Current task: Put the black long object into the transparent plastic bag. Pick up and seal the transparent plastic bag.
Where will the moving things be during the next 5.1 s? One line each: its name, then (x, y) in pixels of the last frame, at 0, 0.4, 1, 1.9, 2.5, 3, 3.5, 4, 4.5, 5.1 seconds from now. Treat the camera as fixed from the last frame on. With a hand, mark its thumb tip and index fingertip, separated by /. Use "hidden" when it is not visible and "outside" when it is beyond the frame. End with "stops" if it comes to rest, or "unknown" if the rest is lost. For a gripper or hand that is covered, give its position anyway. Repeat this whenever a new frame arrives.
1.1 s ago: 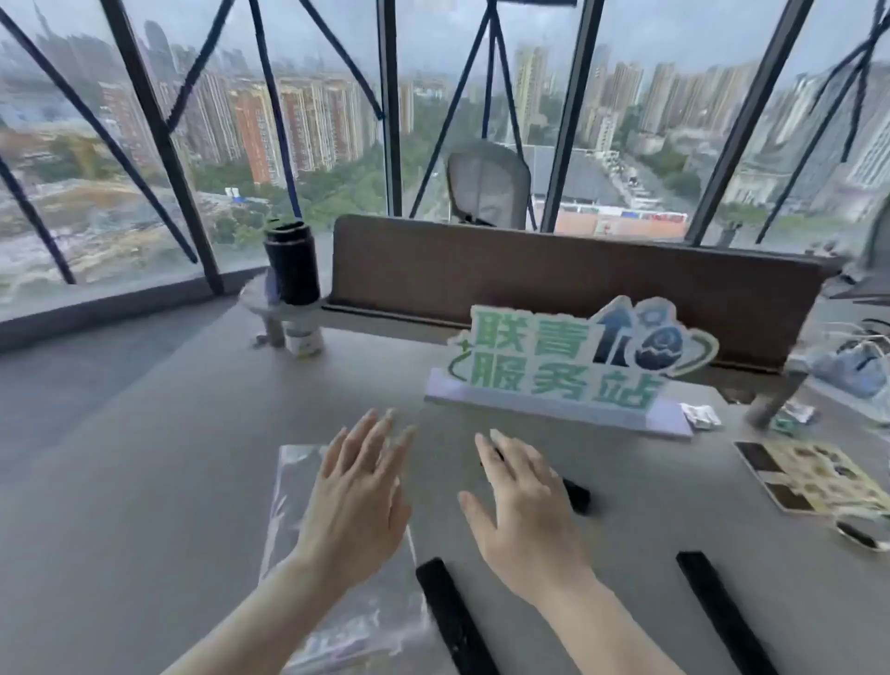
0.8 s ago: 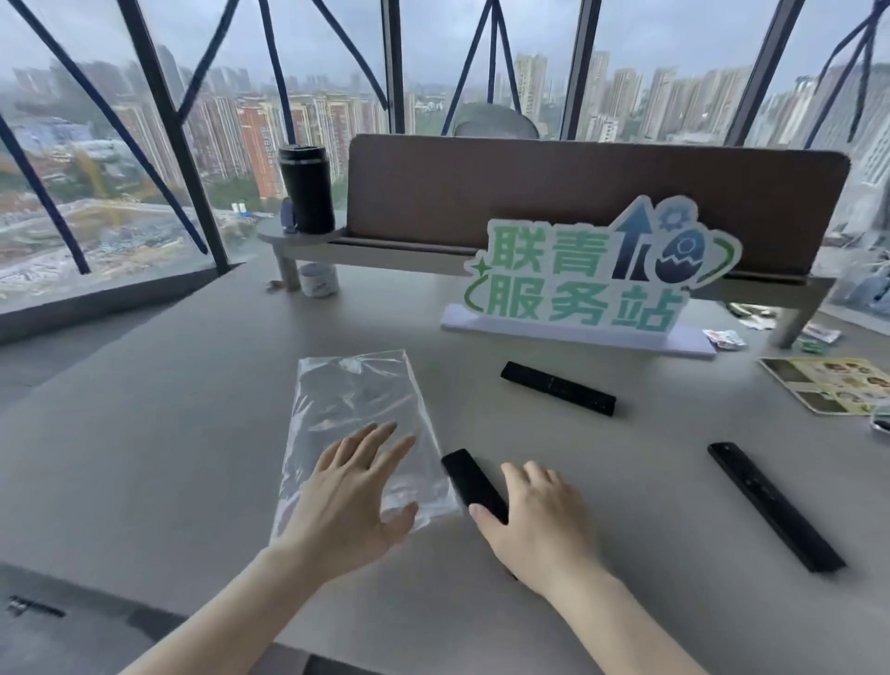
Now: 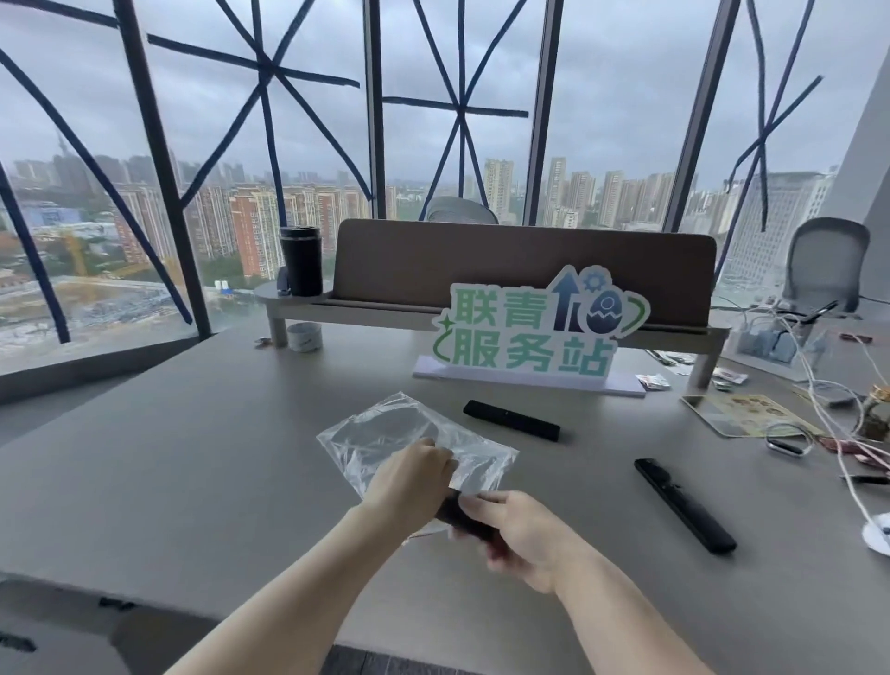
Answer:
transparent plastic zip bag: (410, 448) (412, 455) (412, 453) (437, 468) (434, 464) (433, 473) (460, 413) (541, 487) (606, 493) (602, 481)
black remote control: (462, 512) (453, 482) (453, 482) (453, 482) hidden hidden hidden hidden hidden hidden
slim black remote control: (512, 420) (512, 420) (549, 448) (437, 440) (437, 440) (437, 440) hidden hidden hidden hidden
long rounded black remote control: (683, 504) (683, 504) (683, 504) (686, 506) (542, 532) hidden hidden hidden hidden hidden
left hand: (448, 460)/(436, 482) (435, 463)/(448, 447) (454, 451)/(455, 467) (484, 468)/(487, 477) (477, 465)/(487, 461) (455, 535)/(469, 476) (393, 358)/(399, 354) (445, 360)/(447, 359) (533, 337)/(537, 347) (546, 327)/(545, 338)
right hand: (459, 504)/(454, 525) (562, 452)/(562, 438) (557, 462)/(571, 474) (701, 514)/(719, 510) (562, 542)/(569, 553) (511, 488)/(515, 450) (547, 358)/(535, 349) (619, 343)/(638, 369) (544, 329)/(554, 322) (560, 320)/(572, 338)

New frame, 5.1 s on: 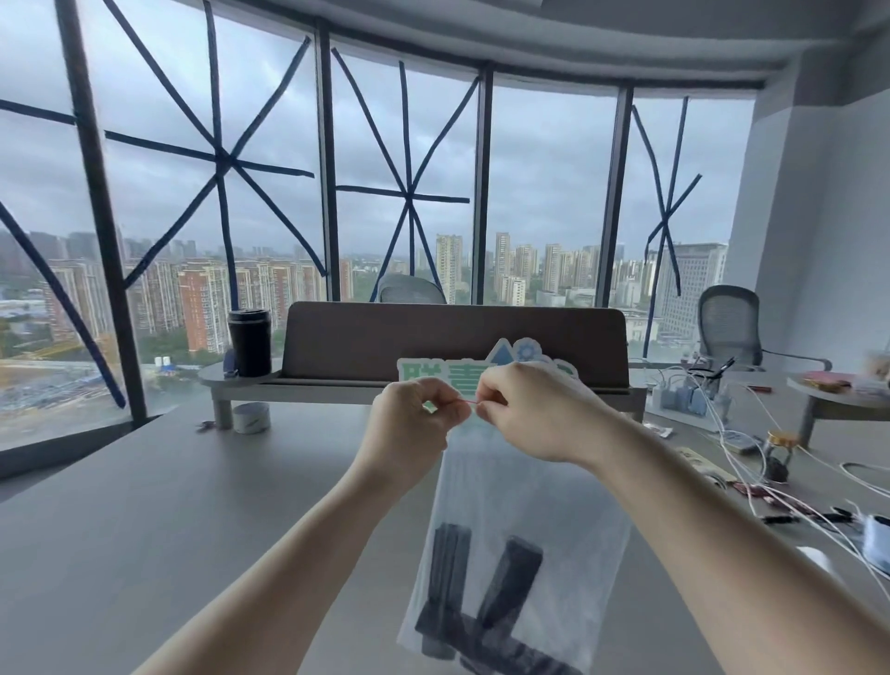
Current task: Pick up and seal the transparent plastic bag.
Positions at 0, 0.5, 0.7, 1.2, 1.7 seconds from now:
transparent plastic zip bag: (517, 543) (464, 513) (446, 501) (392, 505) (294, 399)
left hand: (465, 404)/(464, 415) (390, 395)/(393, 402) (367, 386)/(369, 393) (312, 385)/(317, 385) (223, 371)/(228, 368)
right hand: (475, 398)/(485, 413) (527, 418)/(541, 437) (525, 410)/(538, 427) (476, 379)/(492, 399) (346, 365)/(350, 376)

